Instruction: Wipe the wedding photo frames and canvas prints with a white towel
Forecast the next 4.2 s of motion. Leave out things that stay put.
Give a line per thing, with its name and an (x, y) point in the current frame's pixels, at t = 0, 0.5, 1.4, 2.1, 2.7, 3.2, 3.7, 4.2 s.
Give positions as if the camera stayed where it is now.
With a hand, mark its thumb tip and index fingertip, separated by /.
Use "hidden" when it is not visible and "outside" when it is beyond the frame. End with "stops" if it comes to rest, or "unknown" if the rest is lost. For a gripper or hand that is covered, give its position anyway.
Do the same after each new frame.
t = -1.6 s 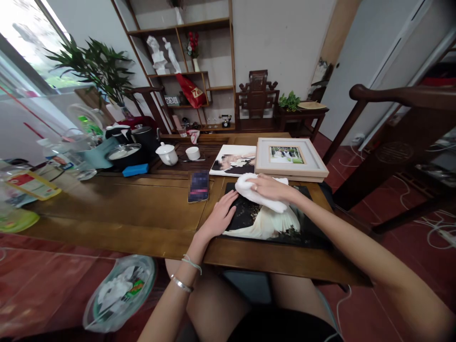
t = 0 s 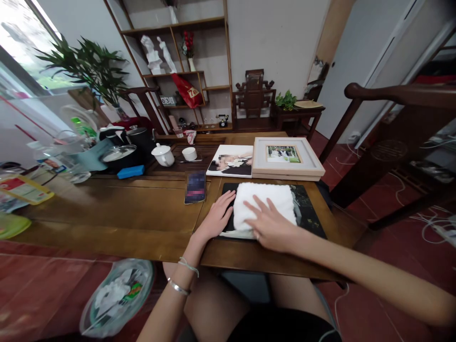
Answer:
white towel: (264, 206) (263, 190) (277, 198) (278, 198) (272, 198) (271, 199) (267, 193) (271, 203)
right hand: (256, 233)/(244, 224) (253, 205)/(243, 198) (271, 207)/(259, 202) (269, 212)/(257, 206) (264, 205)/(253, 200) (263, 214)/(250, 209) (259, 206)/(248, 201) (262, 227)/(251, 222)

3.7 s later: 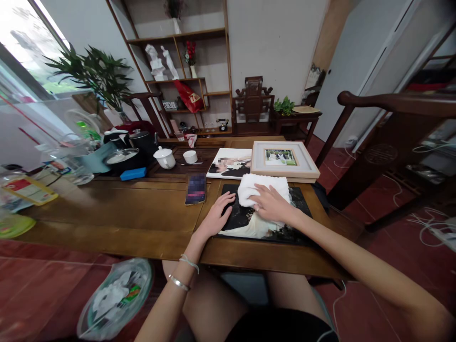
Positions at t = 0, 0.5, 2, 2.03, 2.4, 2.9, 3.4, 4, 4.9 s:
white towel: (264, 194) (267, 203) (303, 201) (301, 201) (269, 211) (274, 207) (305, 206) (281, 197) (248, 186)
right hand: (257, 206)/(246, 201) (259, 226)/(249, 221) (281, 211)/(279, 206) (277, 213)/(275, 208) (256, 231)/(252, 228) (253, 225)/(250, 219) (288, 220)/(284, 216) (278, 208)/(269, 203) (241, 183)/(232, 180)

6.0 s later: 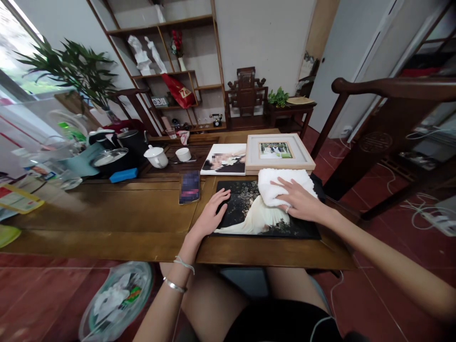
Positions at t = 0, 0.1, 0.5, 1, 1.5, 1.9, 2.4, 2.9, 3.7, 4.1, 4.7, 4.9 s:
white towel: (287, 187) (288, 204) (283, 199) (288, 216) (281, 191) (284, 211) (280, 207) (275, 186) (282, 191) (270, 201) (258, 207) (254, 189)
right hand: (282, 205)/(273, 202) (286, 229)/(276, 226) (278, 219)/(271, 216) (284, 242)/(276, 239) (269, 208)/(267, 204) (274, 238)/(271, 232) (267, 231)/(267, 230) (264, 201)/(262, 201) (270, 209)/(267, 209) (256, 221)/(255, 220) (245, 232)/(245, 229) (240, 206)/(239, 204)

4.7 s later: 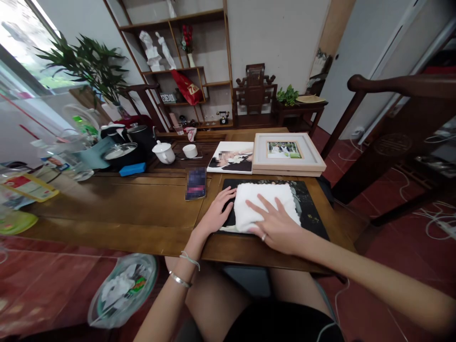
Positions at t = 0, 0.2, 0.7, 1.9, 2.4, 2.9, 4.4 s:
white towel: (265, 207) (261, 189) (262, 206) (249, 184) (280, 195) (265, 186) (267, 201)
right hand: (251, 231)/(251, 229) (246, 205)/(246, 203) (242, 229)/(243, 224) (240, 182)/(235, 181) (273, 213)/(265, 210) (251, 202)/(248, 196) (258, 222)/(250, 218)

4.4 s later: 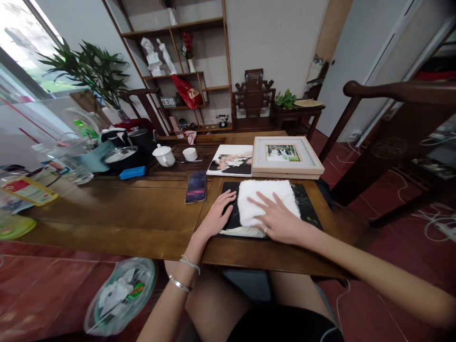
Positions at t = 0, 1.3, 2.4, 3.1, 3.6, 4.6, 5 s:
white towel: (267, 203) (306, 207) (268, 216) (279, 213) (265, 210) (265, 191) (297, 194)
right hand: (258, 225)/(251, 221) (290, 225)/(284, 225) (255, 242)/(250, 237) (268, 238)/(263, 236) (247, 234)/(246, 230) (252, 205)/(249, 202) (288, 200)/(282, 200)

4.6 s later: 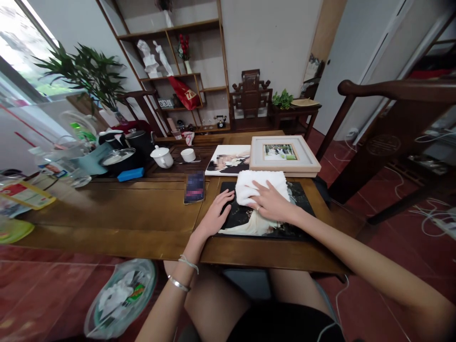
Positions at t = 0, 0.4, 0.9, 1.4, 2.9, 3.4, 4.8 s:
white towel: (262, 190) (294, 192) (239, 183) (299, 194) (261, 222) (253, 192) hidden
left hand: (231, 205)/(238, 199) (231, 205)/(237, 198) (231, 205)/(236, 199) (231, 205)/(237, 198) (214, 192)/(210, 184) (221, 199)/(222, 193) (231, 204)/(228, 195)
right hand: (250, 205)/(246, 202) (284, 198)/(279, 198) (225, 179)/(227, 184) (292, 196)/(287, 197) (253, 251)/(249, 248) (237, 208)/(234, 202) unknown

